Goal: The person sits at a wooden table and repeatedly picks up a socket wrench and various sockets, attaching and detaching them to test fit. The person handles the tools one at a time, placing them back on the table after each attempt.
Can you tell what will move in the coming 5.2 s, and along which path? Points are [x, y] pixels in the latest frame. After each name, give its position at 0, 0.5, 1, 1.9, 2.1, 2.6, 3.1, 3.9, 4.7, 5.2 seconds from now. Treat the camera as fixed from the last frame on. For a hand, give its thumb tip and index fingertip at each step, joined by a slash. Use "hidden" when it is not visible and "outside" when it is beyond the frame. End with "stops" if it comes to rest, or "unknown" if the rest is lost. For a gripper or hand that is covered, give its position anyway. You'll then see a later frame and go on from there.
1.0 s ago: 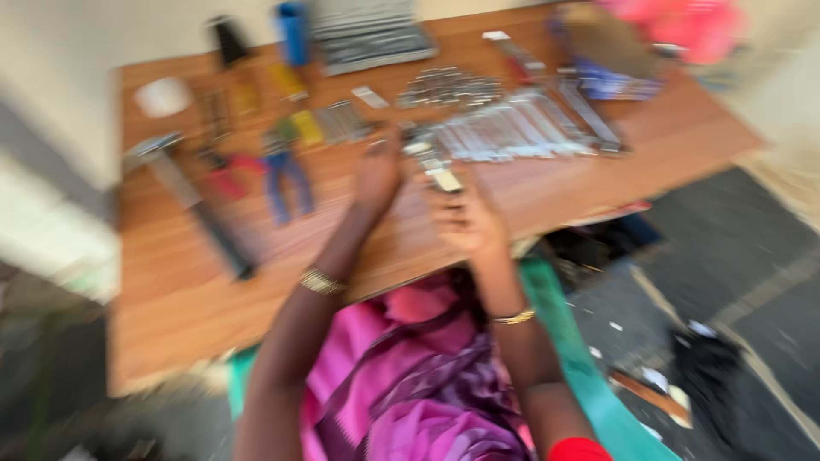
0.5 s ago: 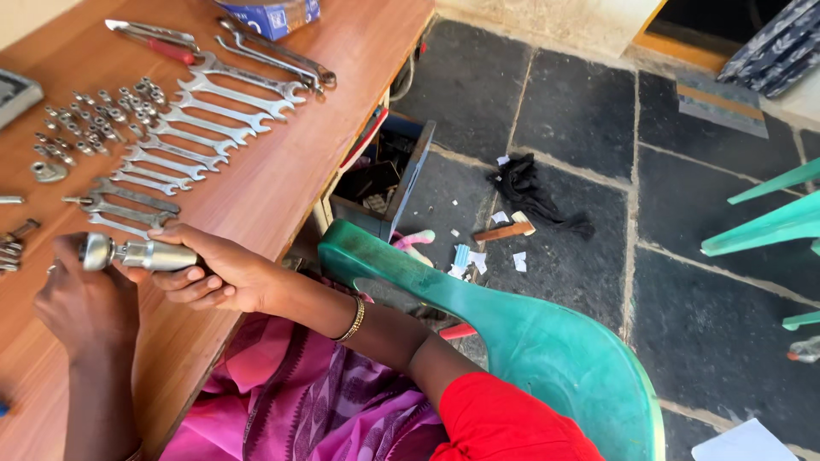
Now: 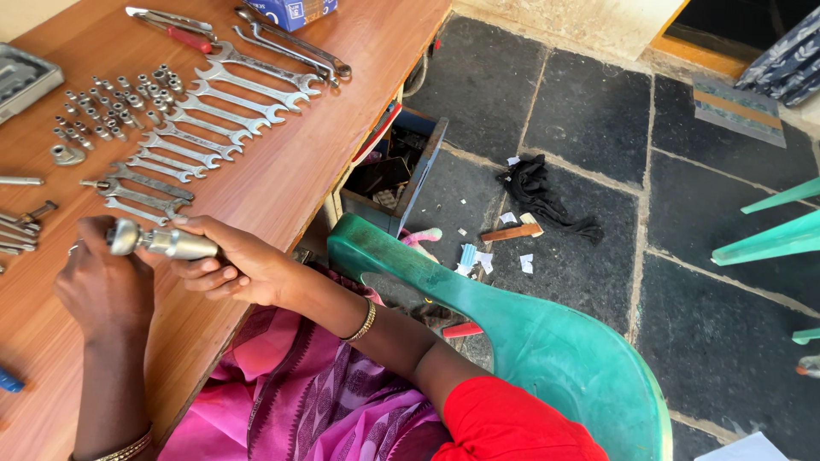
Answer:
silver ratchet wrench: [122, 237] [97, 239] [57, 228] [63, 181] [69, 180] [82, 192] [1, 190] [64, 205] [96, 199] [65, 201]
long silver socket: [179, 243] [152, 246] [106, 246] [66, 209] [81, 212] [115, 217] [117, 220] [91, 219] [128, 225] [80, 242]
left hand: [116, 245]/[112, 246] [118, 252]/[95, 251] [126, 243]/[82, 235] [79, 237]/[31, 200] [83, 233]/[48, 200] [69, 239]/[53, 211] [42, 228]/outside [36, 242]/[26, 221] [66, 238]/[53, 210] [51, 244]/[40, 216]
right hand: [180, 218]/[167, 249] [156, 258]/[170, 228] [109, 271]/[121, 223] [68, 226]/[75, 190] [72, 227]/[74, 186] [117, 184]/[125, 234] [93, 234]/[98, 203] [83, 242]/[81, 202] [106, 202]/[114, 223] [61, 259]/[73, 210]

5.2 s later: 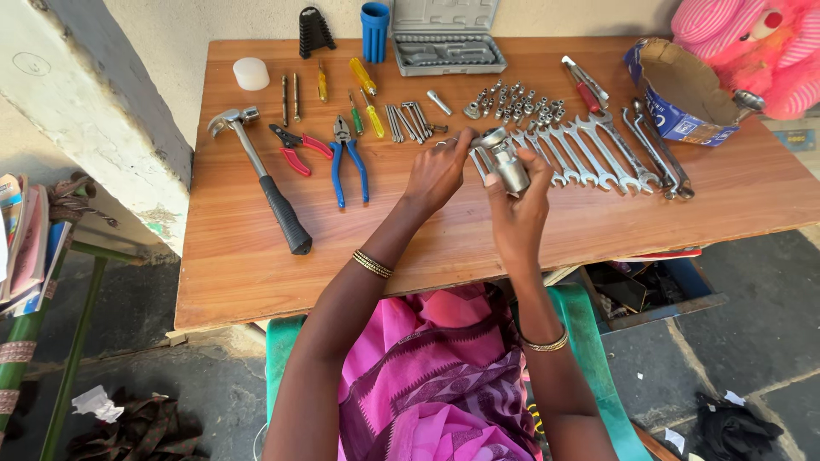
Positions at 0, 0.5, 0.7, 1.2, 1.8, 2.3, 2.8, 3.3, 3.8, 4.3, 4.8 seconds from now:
silver ratchet wrench: [487, 138] [480, 142] [482, 136] [479, 133] [504, 146] [510, 142] [512, 144] [503, 140] [505, 135] [505, 138] [508, 161]
long silver socket: [510, 169] [500, 176] [503, 166] [502, 191] [523, 172] [533, 166] [532, 168] [517, 171] [523, 165] [525, 168] [529, 191]
left hand: [455, 153]/[471, 137] [451, 150]/[466, 133] [455, 149]/[465, 129] [450, 140]/[462, 123] [463, 150]/[477, 137] [467, 160]/[481, 139] [468, 170]/[486, 143] [466, 166]/[483, 137] [462, 158]/[477, 138] [462, 154]/[477, 136] [466, 167]/[487, 142]
right hand: [498, 171]/[522, 151] [517, 165]/[484, 177] [522, 172]/[507, 159] [518, 173]/[497, 181] [558, 165]/[528, 160] [522, 172]/[532, 151] [518, 169]/[539, 156] [541, 156]/[527, 163] [525, 168]/[518, 172] [523, 175]/[532, 164] [521, 197]/[541, 176]

